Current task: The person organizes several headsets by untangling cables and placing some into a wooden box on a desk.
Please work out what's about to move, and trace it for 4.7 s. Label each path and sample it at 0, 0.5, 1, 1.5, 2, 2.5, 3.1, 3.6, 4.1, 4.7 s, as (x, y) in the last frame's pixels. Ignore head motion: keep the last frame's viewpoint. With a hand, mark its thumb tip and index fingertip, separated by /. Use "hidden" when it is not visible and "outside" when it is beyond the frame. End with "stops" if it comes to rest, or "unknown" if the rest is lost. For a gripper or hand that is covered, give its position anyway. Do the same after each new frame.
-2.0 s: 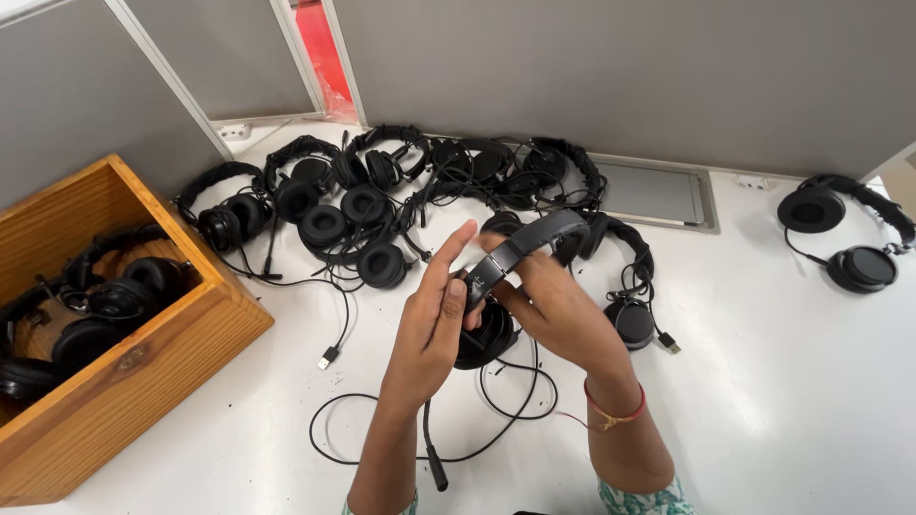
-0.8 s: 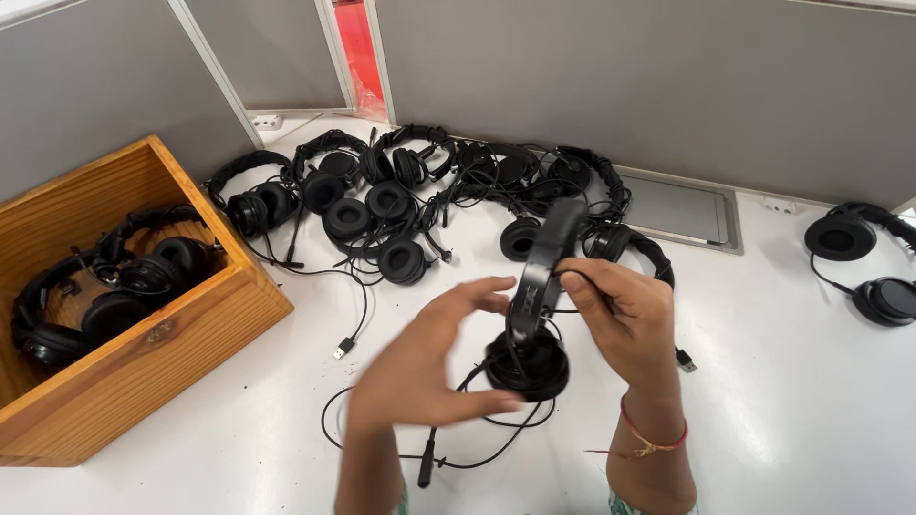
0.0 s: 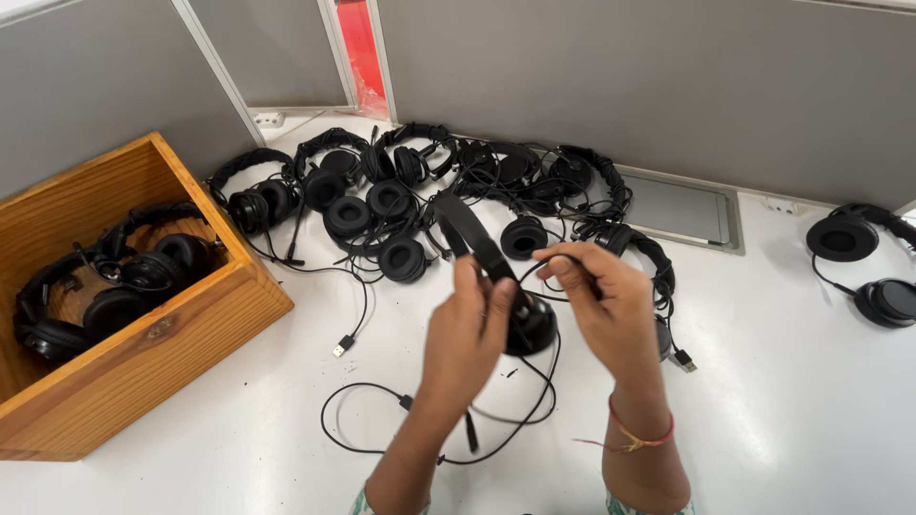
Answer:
black headset with microphone and USB cable: (501, 282) (458, 270) (477, 261) (474, 248) (483, 256) (474, 251) (494, 273) (478, 309) (487, 330) (493, 307)
left hand: (508, 280)/(491, 273) (436, 254)/(444, 238) (453, 272)/(459, 256) (426, 286)/(424, 274) (434, 303)/(432, 288) (425, 297)/(429, 277) (466, 310)/(477, 271) (482, 304)/(493, 273) (480, 334)/(477, 260) (487, 299)/(490, 257)
right hand: (553, 259)/(543, 254) (559, 278)/(570, 267) (592, 257)/(614, 251) (707, 243)/(634, 260) (634, 289)/(606, 266) (702, 231)/(695, 245) (500, 352)/(501, 311) (533, 317)/(514, 312) (532, 303)/(513, 306) (561, 289)/(534, 286)

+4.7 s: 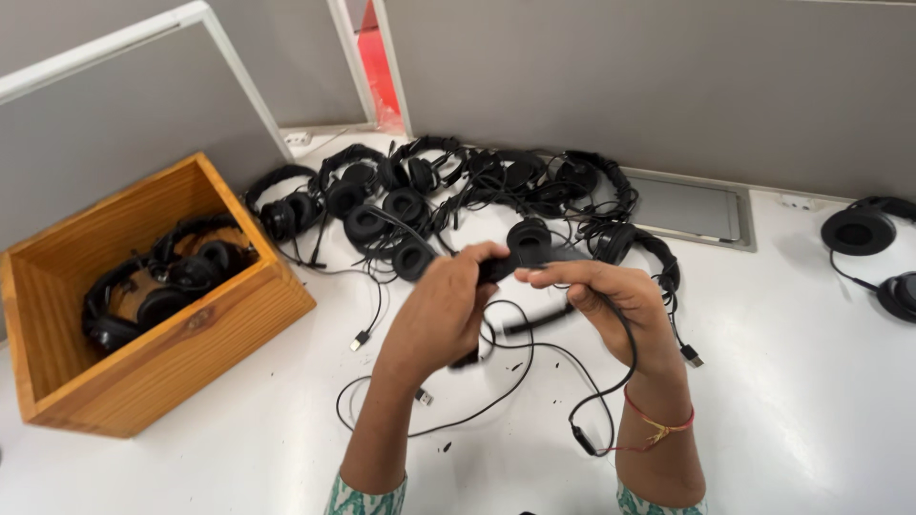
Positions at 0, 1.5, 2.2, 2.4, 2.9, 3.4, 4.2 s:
black headset with microphone and USB cable: (504, 298) (520, 330) (525, 316) (528, 320) (535, 326) (534, 326) (542, 315)
left hand: (499, 292)/(501, 252) (494, 289)/(501, 274) (510, 303)/(504, 275) (507, 300)/(514, 278) (533, 315)/(531, 278) (521, 316)/(523, 275) (521, 305)/(518, 267)
right hand: (566, 279)/(541, 276) (568, 302)/(571, 255) (564, 293)/(528, 257) (572, 289)/(536, 252) (572, 289)/(551, 282) (571, 289)/(537, 271) (579, 298)/(550, 267)

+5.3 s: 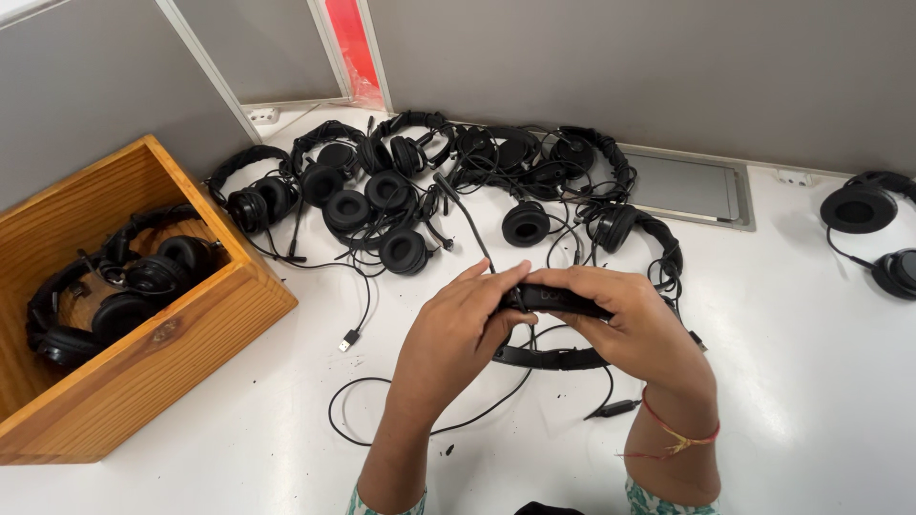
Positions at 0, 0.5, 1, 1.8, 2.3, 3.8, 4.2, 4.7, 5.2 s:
black headset with microphone and USB cable: (547, 325) (542, 330) (539, 326) (513, 310) (506, 292) (539, 350) (543, 351) (491, 304) (475, 298)
left hand: (527, 314)/(527, 264) (534, 321)/(530, 264) (527, 317)/(511, 288) (486, 273)/(476, 248) (483, 268)/(464, 238) (546, 338)/(536, 308) (544, 345)/(552, 308) (456, 269)/(443, 248) (434, 264)/(417, 247)
right hand: (551, 314)/(533, 278) (550, 309)/(541, 280) (560, 288)/(561, 289) (532, 298)/(550, 289) (510, 309)/(516, 279) (574, 249)/(573, 245) (552, 263)/(560, 249) (588, 242)/(597, 228) (532, 276)/(564, 278)

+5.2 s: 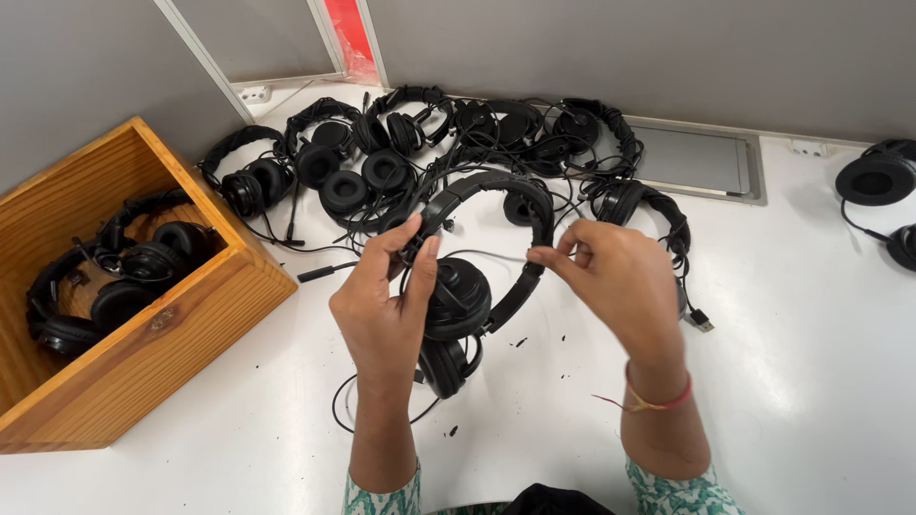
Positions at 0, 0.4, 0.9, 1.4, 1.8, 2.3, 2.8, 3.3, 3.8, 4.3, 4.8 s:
black headset with microphone and USB cable: (475, 278) (474, 281) (459, 270) (492, 288) (523, 294) (528, 309) (527, 306) (493, 311) (517, 327) (472, 353) (488, 391)
left hand: (433, 242)/(414, 224) (434, 246)/(416, 227) (410, 231)/(392, 213) (440, 213)/(432, 196) (499, 233)/(479, 216) (469, 254)/(454, 239) (472, 293)/(460, 274) (471, 273)/(454, 260) (505, 279)/(489, 266) (471, 290)/(455, 271) (471, 335)/(467, 312)
right hand: (535, 255)/(569, 258) (544, 238)/(557, 249) (562, 260)/(549, 275) (545, 325)/(537, 313) (460, 410)/(455, 349) (473, 420)/(503, 381) (520, 330)/(545, 303) (486, 363)/(482, 361) (444, 419)/(447, 397) (638, 397)/(596, 421) (744, 159)/(717, 177)

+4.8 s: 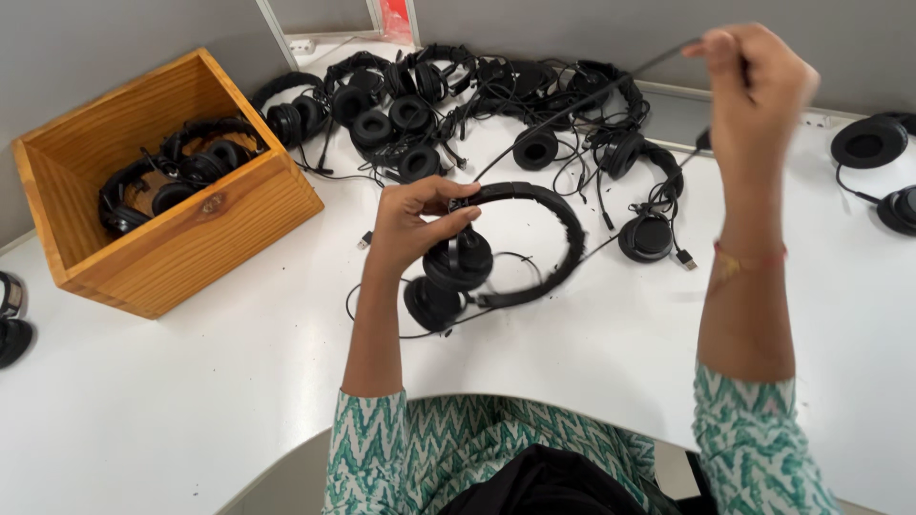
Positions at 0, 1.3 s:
black headset with microphone and USB cable: (490, 257) (491, 193)
left hand: (477, 208)/(474, 188) (494, 153)/(483, 121)
right hand: (713, 34)/(693, 61) (502, 165)/(494, 151)

